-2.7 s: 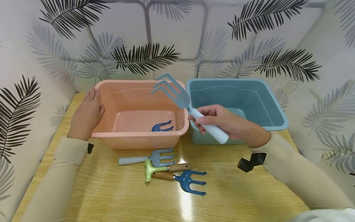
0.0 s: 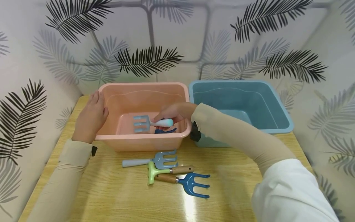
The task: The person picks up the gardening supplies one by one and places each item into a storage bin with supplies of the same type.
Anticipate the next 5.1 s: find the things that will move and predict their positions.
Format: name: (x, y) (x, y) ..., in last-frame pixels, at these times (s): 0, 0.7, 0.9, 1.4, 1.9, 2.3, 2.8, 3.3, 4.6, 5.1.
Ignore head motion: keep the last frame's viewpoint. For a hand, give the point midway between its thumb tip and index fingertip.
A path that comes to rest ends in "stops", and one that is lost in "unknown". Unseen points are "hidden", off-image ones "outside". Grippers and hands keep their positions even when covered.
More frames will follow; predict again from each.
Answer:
right hand: (156, 122) (156, 118) (155, 117) (155, 111) (163, 106) (176, 109) (186, 123) (188, 145) (178, 167) (174, 167)

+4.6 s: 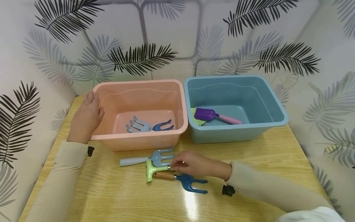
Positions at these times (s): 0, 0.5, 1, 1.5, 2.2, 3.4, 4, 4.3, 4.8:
green rake with wooden handle: (168, 168) (168, 168) (167, 169) (164, 170) (168, 165) (183, 141) (191, 118) (189, 93) (176, 90)
right hand: (175, 164) (171, 164) (169, 164) (166, 165) (169, 162) (184, 143) (188, 116) (187, 94) (175, 91)

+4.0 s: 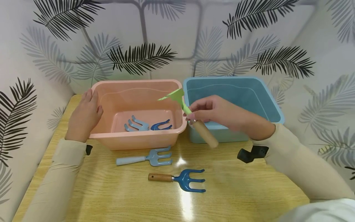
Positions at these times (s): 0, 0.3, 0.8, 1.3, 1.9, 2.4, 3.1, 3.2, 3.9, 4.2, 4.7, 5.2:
green rake with wooden handle: (191, 117) (190, 93) (177, 89) (158, 91) (144, 92) (142, 101) (140, 109) (140, 110) (142, 115) (139, 130) stops
right hand: (188, 116) (187, 94) (175, 90) (159, 93) (145, 94) (143, 103) (142, 110) (142, 112) (145, 117) (144, 116) (143, 114) (141, 110)

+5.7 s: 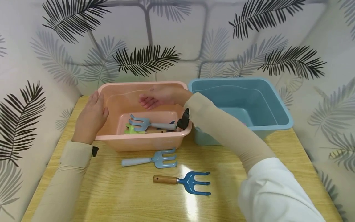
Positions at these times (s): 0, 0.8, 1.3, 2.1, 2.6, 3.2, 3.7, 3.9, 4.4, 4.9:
dark blue hand rake with wooden handle: (183, 181) (183, 181) (183, 181) (183, 181) (183, 182) (184, 183) (186, 180) (186, 177) (186, 172) (187, 159)
right hand: (145, 100) (171, 118) (180, 161) (178, 177) (178, 177) (180, 177) (182, 173) (182, 171) (180, 165) (183, 152)

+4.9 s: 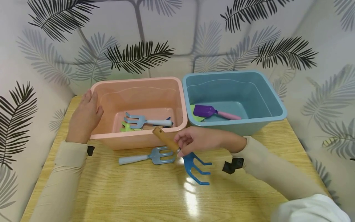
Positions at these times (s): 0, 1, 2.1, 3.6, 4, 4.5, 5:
dark blue hand rake with wooden handle: (183, 154) (172, 109) (156, 94) (140, 103) (141, 107) (136, 117) (136, 117)
right hand: (178, 148) (169, 103) (156, 90) (141, 99) (143, 104) stops

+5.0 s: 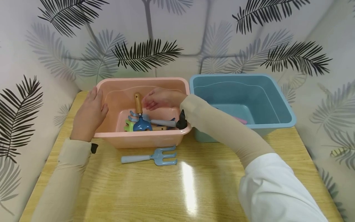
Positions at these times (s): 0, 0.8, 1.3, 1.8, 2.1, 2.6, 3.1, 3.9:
right hand: (147, 104) (144, 92) (160, 93) (163, 118) (159, 143) (151, 156) (151, 154) (153, 157)

